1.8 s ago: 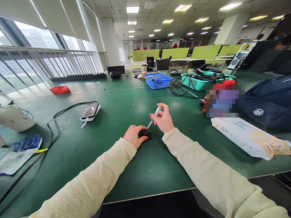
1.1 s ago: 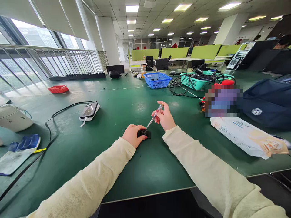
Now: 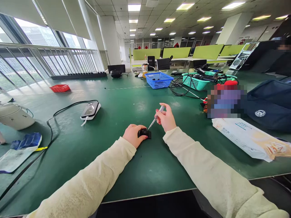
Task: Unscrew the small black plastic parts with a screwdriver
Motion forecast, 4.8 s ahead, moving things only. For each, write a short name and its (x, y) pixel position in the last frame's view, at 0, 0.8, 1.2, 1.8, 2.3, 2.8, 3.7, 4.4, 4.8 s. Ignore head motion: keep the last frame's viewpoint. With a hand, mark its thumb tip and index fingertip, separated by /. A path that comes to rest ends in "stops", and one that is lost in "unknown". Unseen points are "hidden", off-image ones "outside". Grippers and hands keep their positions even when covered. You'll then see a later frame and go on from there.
silver screwdriver: (156, 117) (152, 119) (148, 121) (148, 122) (153, 118) (153, 117) (152, 116) (153, 117) (148, 120)
black plastic housing: (145, 134) (140, 130) (140, 130) (140, 130) (141, 129) (140, 131) stops
left hand: (145, 136)/(146, 129) (141, 133)/(141, 127) (141, 133)/(141, 127) (141, 133)/(141, 126) stops
right hand: (155, 109)/(159, 105) (144, 116)/(154, 112) (142, 122)/(148, 120) (143, 123)/(147, 125) (148, 116)/(152, 117) (150, 115)/(154, 107) (153, 113)/(153, 103) (152, 113)/(153, 103) (145, 119)/(144, 110)

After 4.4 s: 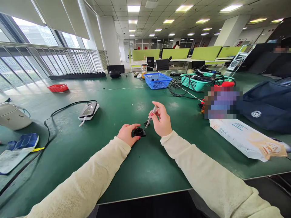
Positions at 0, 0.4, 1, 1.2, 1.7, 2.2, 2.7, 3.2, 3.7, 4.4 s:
silver screwdriver: (151, 117) (146, 120) (144, 123) (142, 124) (142, 122) (137, 126) (147, 121) (145, 119) (162, 109) (155, 116)
left hand: (138, 137)/(140, 125) (138, 137)/(139, 125) (137, 137)/(139, 126) (137, 136)/(139, 126) (137, 137)/(139, 127) (139, 138)/(138, 132) (140, 138)/(142, 126) (140, 135)/(142, 125) (132, 128)/(132, 121) (146, 137)/(147, 126)
right hand: (151, 113)/(151, 103) (144, 119)/(142, 110) (142, 123)/(141, 115) (141, 125)/(134, 118) (144, 123)/(135, 114) (139, 126)/(126, 121) (149, 118)/(144, 108) (142, 119)/(144, 109) (163, 107)/(168, 101) (154, 112)/(157, 105)

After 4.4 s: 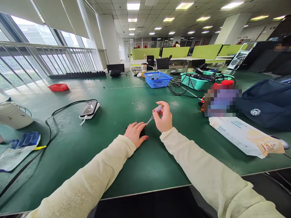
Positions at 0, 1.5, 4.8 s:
black plastic housing: (142, 133) (65, 136) (63, 142)
left hand: (146, 136)/(146, 125) (70, 134)/(69, 129) (56, 143)/(49, 146)

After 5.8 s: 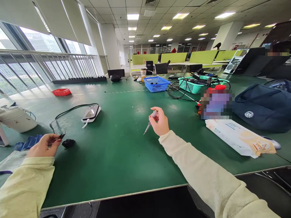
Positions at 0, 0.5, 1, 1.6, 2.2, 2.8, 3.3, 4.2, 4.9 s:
silver screwdriver: (150, 122) (150, 123) (150, 123) (150, 122) (151, 120) (151, 118) (151, 119) (150, 122) (150, 128)
black plastic housing: (68, 144) (69, 143) (69, 142) (69, 138) (137, 130) stops
left hand: (60, 137)/(59, 137) (67, 142)/(71, 134) (68, 141)/(73, 136) (69, 136)/(67, 133) (134, 133)/(139, 129) (138, 136)/(140, 126) stops
right hand: (150, 117)/(150, 110) (149, 118)/(150, 111) (150, 118)/(151, 111) (149, 118)/(149, 111) (150, 115)/(152, 109) (147, 114)/(153, 107) (148, 114)/(152, 109) (154, 109)/(148, 124) (144, 122)/(151, 133)

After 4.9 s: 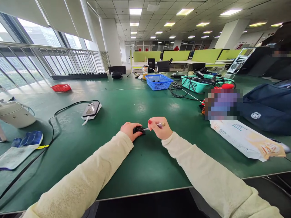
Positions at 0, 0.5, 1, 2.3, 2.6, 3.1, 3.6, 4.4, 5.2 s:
silver screwdriver: (154, 127) (149, 138) (155, 124) (157, 118) (155, 120) (155, 120) (155, 120) (155, 120) (153, 118)
right hand: (148, 120)/(154, 132) (137, 133)/(148, 138) (153, 111)/(154, 127) (156, 108)/(155, 119) (155, 107)/(154, 121) (150, 110)/(154, 121) (153, 108)/(153, 119) (152, 109)/(153, 119) (155, 111)/(158, 110)

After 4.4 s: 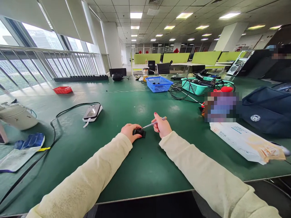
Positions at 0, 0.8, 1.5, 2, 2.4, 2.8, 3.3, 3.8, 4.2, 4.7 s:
right hand: (152, 111)/(153, 122) (155, 114)/(158, 113) (154, 115)/(158, 110) (154, 114)/(158, 111) (154, 114)/(158, 112) (155, 117)/(158, 113) (152, 113)/(157, 113) (156, 112)/(159, 112) (155, 112)/(160, 114) (149, 118)/(156, 119)

